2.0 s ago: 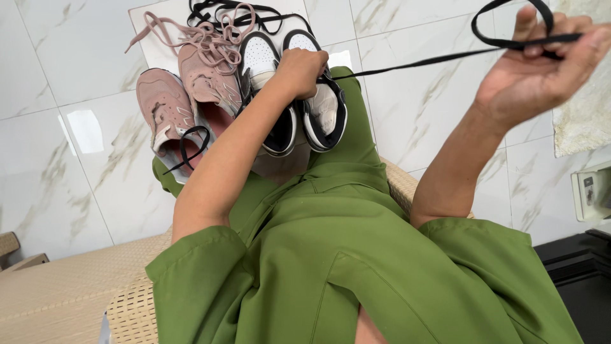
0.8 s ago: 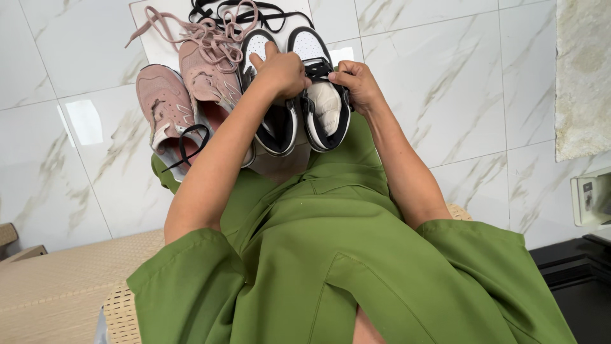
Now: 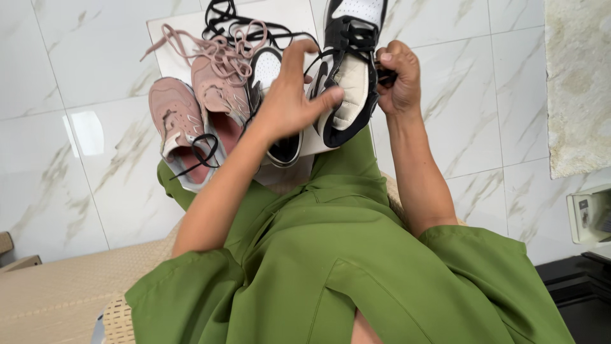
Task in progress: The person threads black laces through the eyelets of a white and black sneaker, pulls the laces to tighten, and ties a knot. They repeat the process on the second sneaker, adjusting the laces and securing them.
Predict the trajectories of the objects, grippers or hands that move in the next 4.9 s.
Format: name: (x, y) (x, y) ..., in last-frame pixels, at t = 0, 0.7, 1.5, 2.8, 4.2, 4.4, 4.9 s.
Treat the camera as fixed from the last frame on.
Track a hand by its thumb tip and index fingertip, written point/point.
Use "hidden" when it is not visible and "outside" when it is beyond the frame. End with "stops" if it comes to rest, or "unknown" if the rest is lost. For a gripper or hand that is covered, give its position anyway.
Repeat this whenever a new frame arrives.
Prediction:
black and white sneaker: (347, 72) (339, 60) (314, 62) (180, 42) (293, 65) (301, 65) (309, 68)
black shoelace: (361, 46) (359, 47) (328, 41) hidden (318, 74) (313, 54) (323, 48)
left hand: (342, 92)/(313, 46) (294, 98)/(299, 56) (270, 92)/(268, 50) (169, 99)/(156, 66) (254, 100)/(252, 62) (261, 102)/(260, 63) (267, 99)/(269, 61)
right hand: (384, 52)/(400, 68) (400, 77)/(401, 69) (376, 70)/(354, 53) unknown

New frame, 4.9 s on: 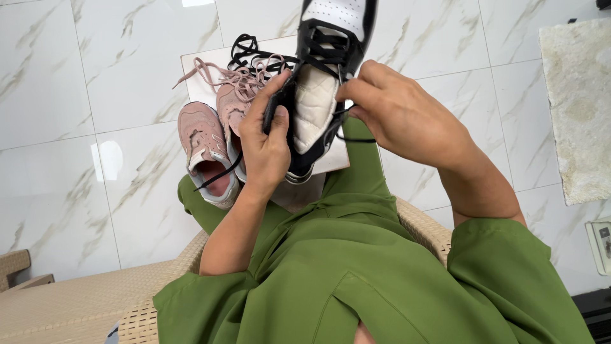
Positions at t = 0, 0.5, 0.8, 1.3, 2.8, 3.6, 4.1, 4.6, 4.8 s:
black and white sneaker: (320, 81) (329, 83) (327, 87) (328, 87) (369, 114) (334, 145) stops
black shoelace: (332, 62) (339, 60) (327, 51) (321, 56) (354, 102) (334, 128) stops
left hand: (283, 109)/(285, 75) (291, 111)/(296, 78) (295, 110)/(299, 75) (297, 107)/(304, 74) (349, 110)/(360, 94) (326, 133)/(323, 128) (328, 129)/(321, 123) (334, 129)/(319, 122) (334, 131)/(320, 123)
right hand: (354, 115)/(344, 99) (357, 93)/(353, 87) (338, 79)/(342, 76) (331, 70)/(335, 65) (369, 102)/(373, 96) (338, 133)/(333, 119) (337, 137)/(336, 127) (337, 136)/(340, 130) (337, 137)/(340, 132)

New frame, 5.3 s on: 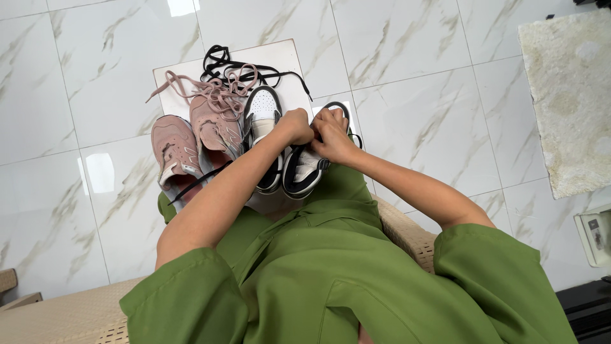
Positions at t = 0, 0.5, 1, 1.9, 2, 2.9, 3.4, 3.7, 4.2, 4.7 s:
black and white sneaker: (313, 151) (310, 151) (309, 153) (309, 160) (310, 160) (309, 159) (309, 157) (312, 151) (310, 139) (315, 85)
black shoelace: (314, 133) (313, 132) (313, 134) (314, 143) (314, 143) (315, 143) (312, 137) (314, 137) (294, 126) (290, 92)
left hand: (311, 136)/(301, 130) (311, 141)/(301, 132) (311, 141)/(299, 133) (305, 154)/(302, 142) (307, 150)/(303, 141) (307, 150)/(303, 139) (302, 148)/(296, 140) (296, 120)/(298, 123) (166, 95)/(166, 97) (192, 161)/(184, 142)
right hand: (316, 143)/(316, 135) (315, 144)/(315, 137) (312, 147)/(316, 140) (312, 155)/(312, 142) (311, 155)/(310, 141) (309, 155)/(312, 153) (303, 154)/(314, 153) (311, 168)/(318, 156) (330, 159)/(340, 157) (353, 117)/(364, 128)

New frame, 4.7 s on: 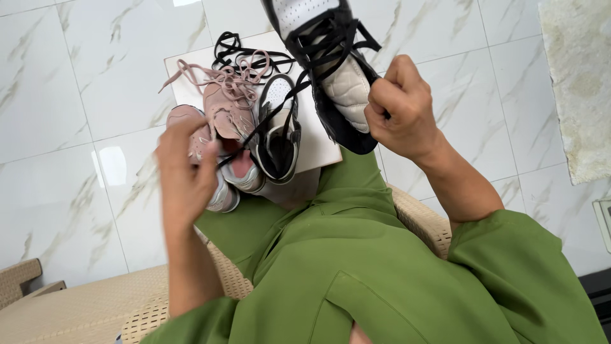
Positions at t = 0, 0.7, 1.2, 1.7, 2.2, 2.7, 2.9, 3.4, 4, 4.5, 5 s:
black and white sneaker: (334, 67) (326, 60) (315, 58) (305, 56) (304, 60) (340, 58) (336, 64) (323, 71) (266, 106) stops
black shoelace: (307, 76) (299, 83) (286, 83) (294, 73) (280, 89) (242, 119) (236, 125) (247, 129) (251, 125) (264, 102) (270, 100)
left hand: (211, 148)/(204, 129) (239, 207)/(230, 209) (256, 149)/(247, 129) (294, 100)/(286, 106) (237, 105)/(241, 127) (103, 223)/(128, 231) (115, 226)/(129, 234) (146, 232)/(159, 237) (235, 151)/(227, 153) (289, 120)/(282, 118) (289, 117)/(279, 125)
right hand: (374, 99)/(386, 110) (384, 86)/(396, 103) (373, 84)/(387, 110) (370, 92)/(384, 115) (373, 85)/(387, 107) (383, 72)/(390, 83) (383, 73)/(390, 85) (375, 79)/(384, 92) (334, 116)/(350, 131) (334, 123)/(350, 136) (333, 125)/(349, 138)

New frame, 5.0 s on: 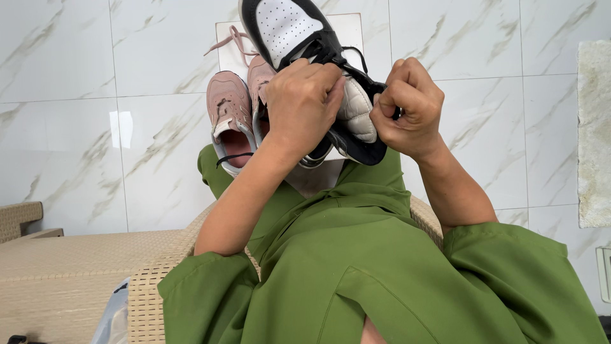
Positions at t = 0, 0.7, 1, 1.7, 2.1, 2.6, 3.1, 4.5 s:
black and white sneaker: (323, 69) (329, 72) (329, 74) (329, 76) (329, 79) (321, 88) (326, 84) (322, 78)
black shoelace: (328, 59) (331, 62) (332, 62) (332, 64) (332, 66) (341, 77) (340, 68) (364, 73)
left hand: (342, 80)/(332, 86) (346, 83)/(332, 95) (346, 84)/(336, 94) (346, 87)/(335, 97) (346, 87)/(335, 99) (347, 93)/(338, 99) (352, 95)/(349, 70) (375, 43)/(373, 41)
right hand: (380, 99)/(395, 112) (380, 103)/(396, 117) (381, 103)/(397, 118) (381, 104)/(398, 118) (382, 104)/(401, 117) (376, 117)/(393, 127) (378, 116)/(394, 124) (373, 119)/(385, 125)

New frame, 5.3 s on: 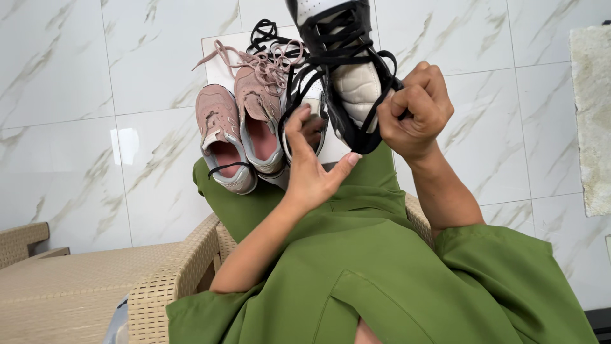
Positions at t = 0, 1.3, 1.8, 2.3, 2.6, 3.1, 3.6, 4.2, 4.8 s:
black and white sneaker: (349, 65) (315, 75) (222, 60) (279, 78) (284, 79) (276, 76) (227, 55) (365, 85) (347, 105)
black shoelace: (336, 59) (340, 70) (292, 72) (292, 66) (296, 67) (297, 68) (309, 59) (375, 74) (360, 90)
left hand: (355, 154)/(305, 105) (297, 131)/(266, 75) (223, 119)/(209, 81) (272, 141)/(237, 87) (271, 143)/(240, 89) (260, 140)/(239, 86) (230, 105)/(211, 74) (334, 133)/(332, 105) (342, 132)/(325, 122)
right hand: (391, 95)/(401, 112) (398, 109)/(383, 119) (383, 119)/(393, 134) (333, 88)/(326, 77) (330, 90)/(335, 101) (348, 100)/(346, 101) (459, 136)/(448, 134) (414, 96)/(406, 89) (399, 88)/(395, 93)

